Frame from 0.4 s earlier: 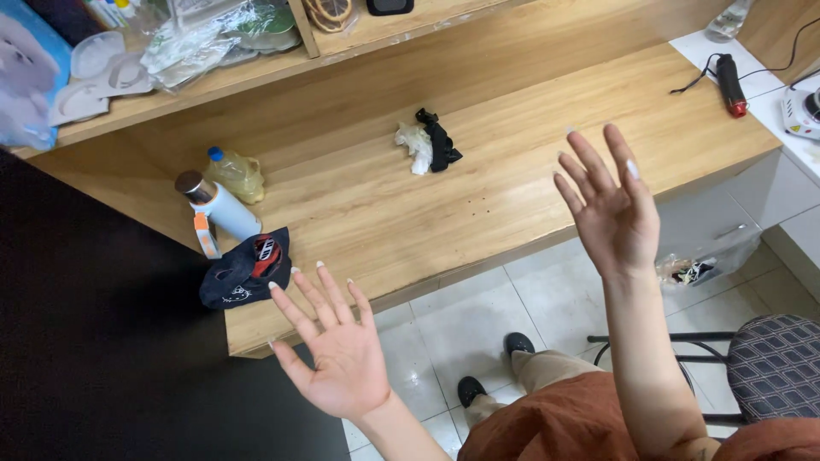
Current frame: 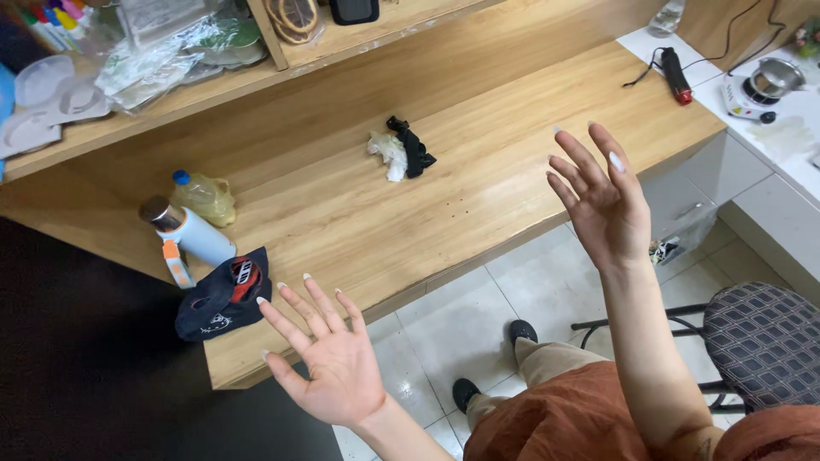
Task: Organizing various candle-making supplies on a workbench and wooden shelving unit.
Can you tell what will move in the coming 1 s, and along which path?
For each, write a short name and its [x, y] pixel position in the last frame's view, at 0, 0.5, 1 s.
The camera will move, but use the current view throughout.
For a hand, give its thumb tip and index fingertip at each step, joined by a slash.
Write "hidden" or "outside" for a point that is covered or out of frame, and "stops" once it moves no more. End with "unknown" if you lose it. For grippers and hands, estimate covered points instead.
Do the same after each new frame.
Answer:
left hand: [265, 355]/[261, 300] [250, 387]/[244, 335] [226, 440]/[218, 383]
right hand: [614, 159]/[592, 124] [574, 169]/[555, 137] [520, 179]/[501, 151]

